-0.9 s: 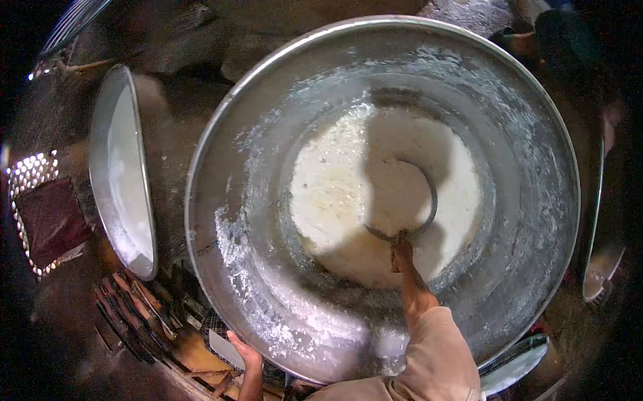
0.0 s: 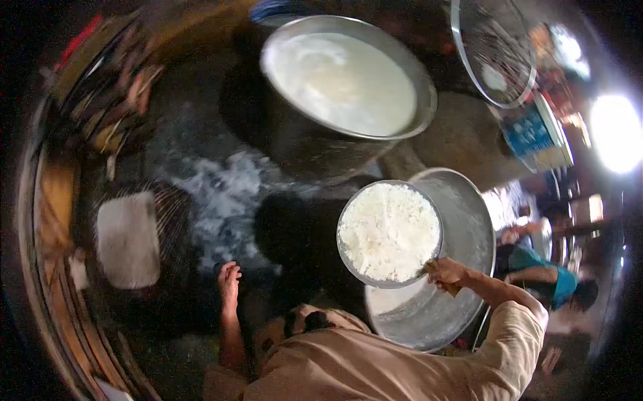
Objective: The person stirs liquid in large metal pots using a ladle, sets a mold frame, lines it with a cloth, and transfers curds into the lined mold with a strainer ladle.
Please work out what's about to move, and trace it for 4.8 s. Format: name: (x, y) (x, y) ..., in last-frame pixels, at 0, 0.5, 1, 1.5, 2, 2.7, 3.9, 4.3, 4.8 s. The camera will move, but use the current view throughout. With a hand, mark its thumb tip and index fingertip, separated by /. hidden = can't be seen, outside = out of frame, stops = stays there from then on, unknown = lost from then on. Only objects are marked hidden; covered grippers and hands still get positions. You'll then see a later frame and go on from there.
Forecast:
round metal strainer ladle with wooden handle: (390, 234) (160, 233) (122, 243) (113, 171) (408, 224) (375, 284) (430, 251) (399, 255) (245, 267)
left hand: (235, 267)/(235, 262) (154, 331)/(156, 327) (189, 360)/(194, 358) (154, 311)/(157, 308) (348, 214)/(341, 213) (343, 212)/(323, 208) (253, 300)/(252, 295) (330, 384)/(319, 380) (348, 397)/(344, 393)
right hand: (431, 271)/(426, 274) (186, 266)/(187, 261) (140, 269)/(143, 270) (140, 201)/(145, 187) (412, 263)/(416, 263) (395, 295)/(397, 293) (467, 290)/(462, 286) (438, 293)/(430, 286) (277, 305)/(277, 306)

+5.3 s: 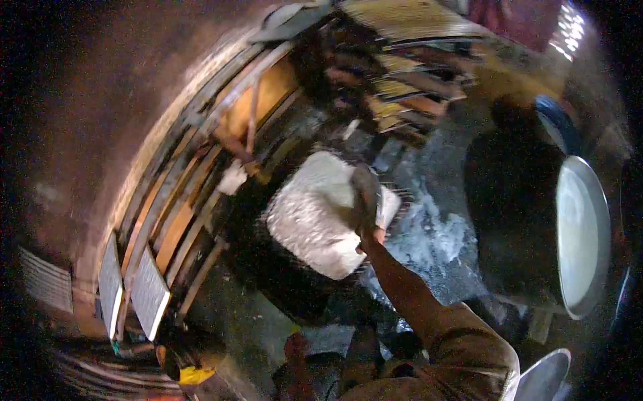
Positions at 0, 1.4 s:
round metal strainer ladle with wooden handle: (366, 198) outside
left hand: (293, 337)/(297, 331) (518, 362)/(509, 350)
right hand: (365, 227)/(367, 229) (456, 392)/(454, 392)

